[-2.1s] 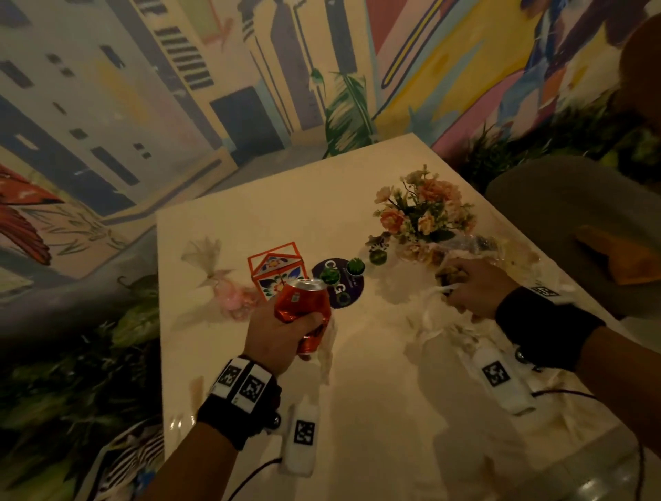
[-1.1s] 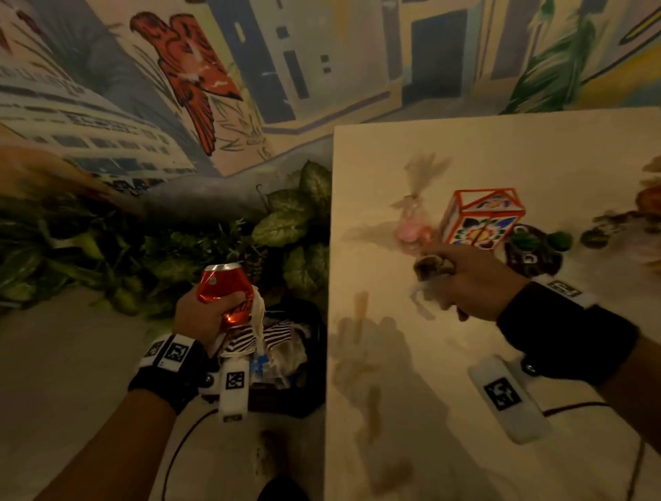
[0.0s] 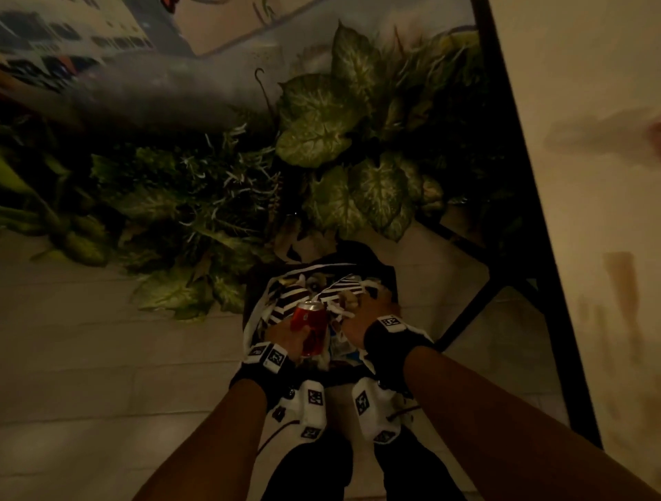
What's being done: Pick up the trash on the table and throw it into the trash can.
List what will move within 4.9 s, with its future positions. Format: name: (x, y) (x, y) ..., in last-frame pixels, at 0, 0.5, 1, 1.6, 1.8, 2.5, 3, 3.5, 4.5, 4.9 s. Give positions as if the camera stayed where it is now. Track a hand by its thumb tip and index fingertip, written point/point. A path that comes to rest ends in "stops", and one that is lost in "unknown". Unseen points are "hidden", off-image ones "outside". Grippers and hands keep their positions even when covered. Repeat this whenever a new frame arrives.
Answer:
stained crumpled tissue wad: (349, 305) (346, 305) (357, 297) (365, 322) stops
left hand: (307, 324)/(299, 318) (310, 323)/(294, 320) (305, 324)/(269, 307) (378, 316)/(378, 313) (458, 301)/(462, 296) outside outside outside outside outside
right hand: (336, 318)/(350, 295) (349, 314)/(356, 303) (347, 313)/(375, 284) (571, 427)/(556, 394) outside outside outside outside outside outside

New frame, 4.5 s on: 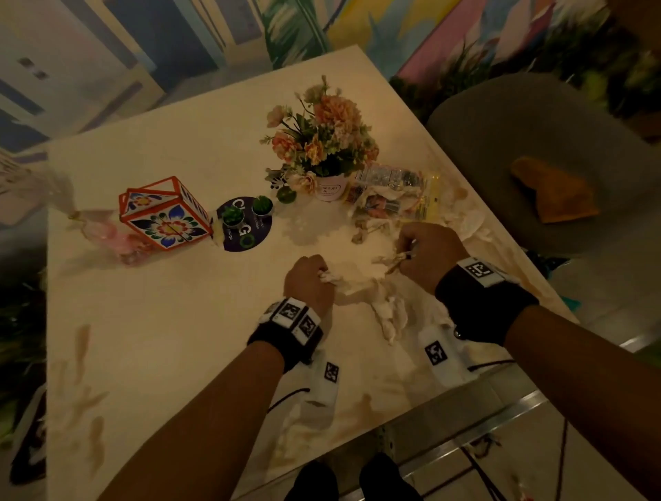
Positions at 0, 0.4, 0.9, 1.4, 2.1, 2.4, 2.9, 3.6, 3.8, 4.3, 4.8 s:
twisted white tissue: (346, 286) (266, 243) (186, 261) (158, 278) outside outside (8, 394) (92, 380) (66, 383) outside hidden
crumpled white tissue bunch: (395, 263) (348, 219) (291, 220) (245, 222) outside outside (34, 390) (96, 384) (82, 383) (26, 400) hidden
left hand: (325, 278)/(327, 275) (258, 259)/(263, 251) (170, 291)/(177, 266) (141, 314)/(142, 292) outside outside outside (85, 391)/(91, 381) (59, 391)/(68, 382) outside outside
right hand: (406, 262)/(401, 257) (361, 228)/(362, 220) (302, 227)/(306, 219) (259, 221)/(260, 212) outside outside (40, 401)/(39, 393) (82, 389)/(101, 381) (67, 395)/(90, 377) (24, 400)/(43, 379) outside

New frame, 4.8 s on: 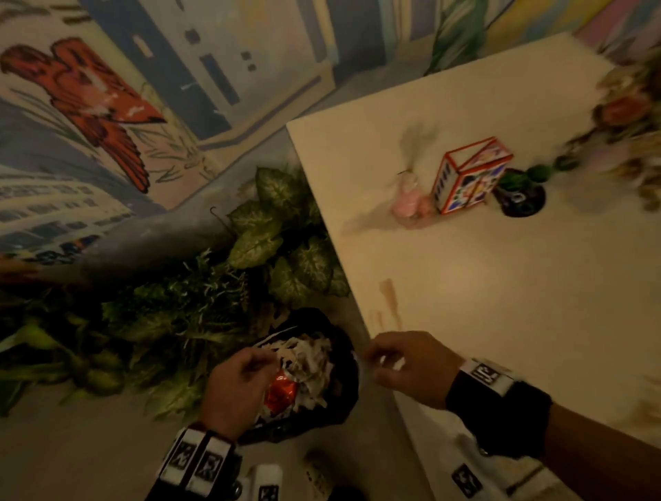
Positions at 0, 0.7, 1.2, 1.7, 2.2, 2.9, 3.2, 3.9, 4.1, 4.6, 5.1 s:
small white tissue scraps: hidden hidden outside outside outside outside outside outside outside (656, 243) (604, 240)
left hand: (273, 370)/(277, 364) (529, 316)/(545, 307) (631, 258)/(627, 242) (648, 235)/(612, 204) outside outside outside outside outside/(660, 246) (656, 229)/(647, 219) (613, 237)/(613, 238)
right hand: (368, 371)/(361, 359) outside outside outside outside outside outside outside outside outside outside

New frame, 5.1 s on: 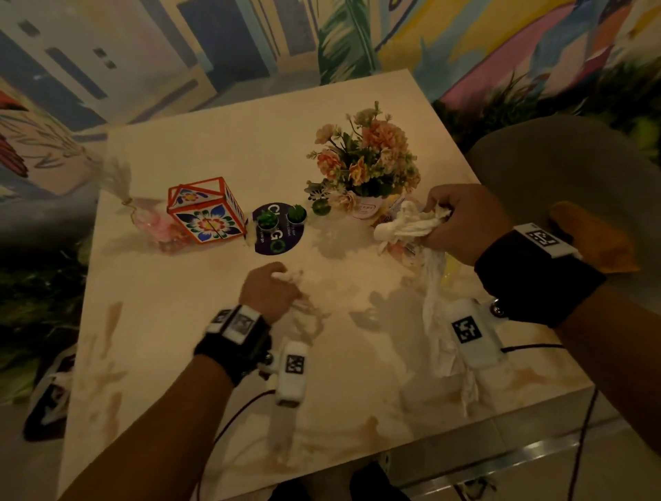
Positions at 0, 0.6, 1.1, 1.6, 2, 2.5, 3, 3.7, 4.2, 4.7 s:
long trailing white tissue bunch: (415, 225) (213, 235) outside outside (79, 344) (118, 359) (109, 357) (97, 366) (97, 366) hidden
small white tissue scraps: (297, 289) (79, 350) outside outside (35, 374) (94, 367) (88, 366) (6, 373) hidden hidden
left hand: (299, 288)/(292, 290) (87, 357)/(80, 351) outside outside (21, 378)/(28, 381) (95, 379)/(82, 363) (85, 375)/(82, 358) outside unknown
right hand: (411, 241)/(427, 224) (178, 257)/(180, 239) outside outside (59, 352)/(70, 353) (102, 369)/(120, 357) (98, 366)/(113, 361) outside/(7, 402) unknown

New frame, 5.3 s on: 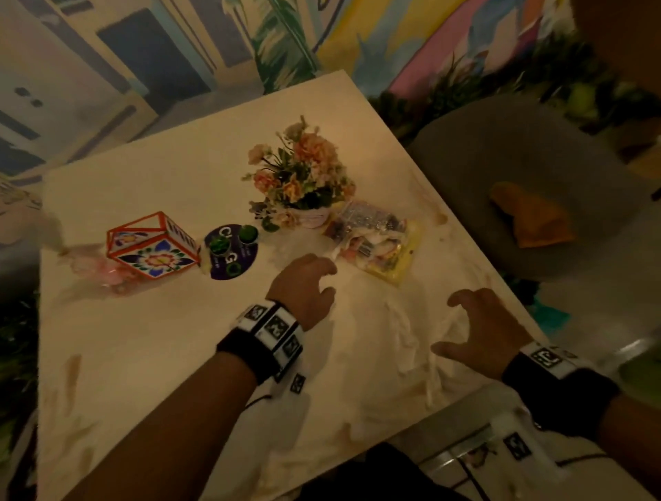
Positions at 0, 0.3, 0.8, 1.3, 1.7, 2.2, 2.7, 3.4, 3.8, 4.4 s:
thin white tissue strip: (405, 331) (405, 331) (401, 319) (448, 274) (445, 222) (404, 214) (274, 268) (10, 395) outside outside
yellow snack bag: (374, 241) (374, 241) (384, 236) (377, 233) (362, 273) (242, 281) (108, 372) outside outside outside
left hand: (334, 288)/(335, 268) (356, 283)/(371, 231) (370, 277)/(405, 229) (376, 247)/(380, 239) (352, 285)/(361, 279) (236, 292)/(242, 269) (107, 367)/(108, 348) outside outside outside
right hand: (432, 350)/(447, 306) (399, 352)/(425, 293) (417, 330)/(404, 317) (455, 276)/(445, 270) (454, 225)/(439, 224) (407, 224)/(400, 226) (250, 268)/(289, 278) (18, 376)/outside outside outside

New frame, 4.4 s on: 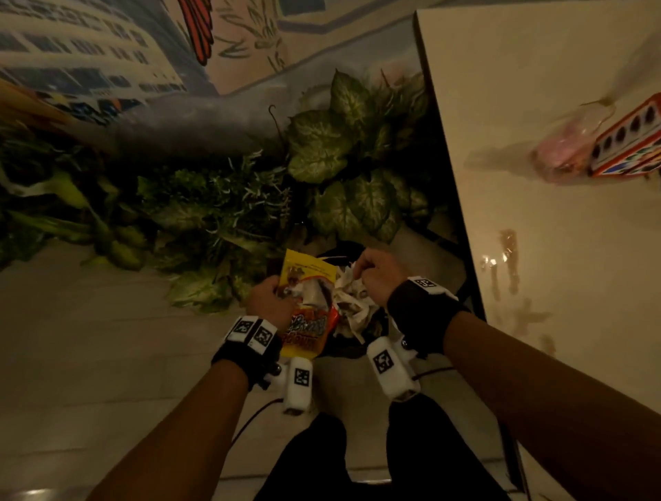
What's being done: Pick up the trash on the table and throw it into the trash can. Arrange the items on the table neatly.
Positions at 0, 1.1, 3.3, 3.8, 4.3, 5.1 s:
yellow snack bag: (307, 305) (323, 295) stops
left hand: (295, 293)/(296, 288) (325, 305)/(320, 283) unknown
right hand: (368, 275)/(355, 276) (333, 291)/(342, 273) unknown

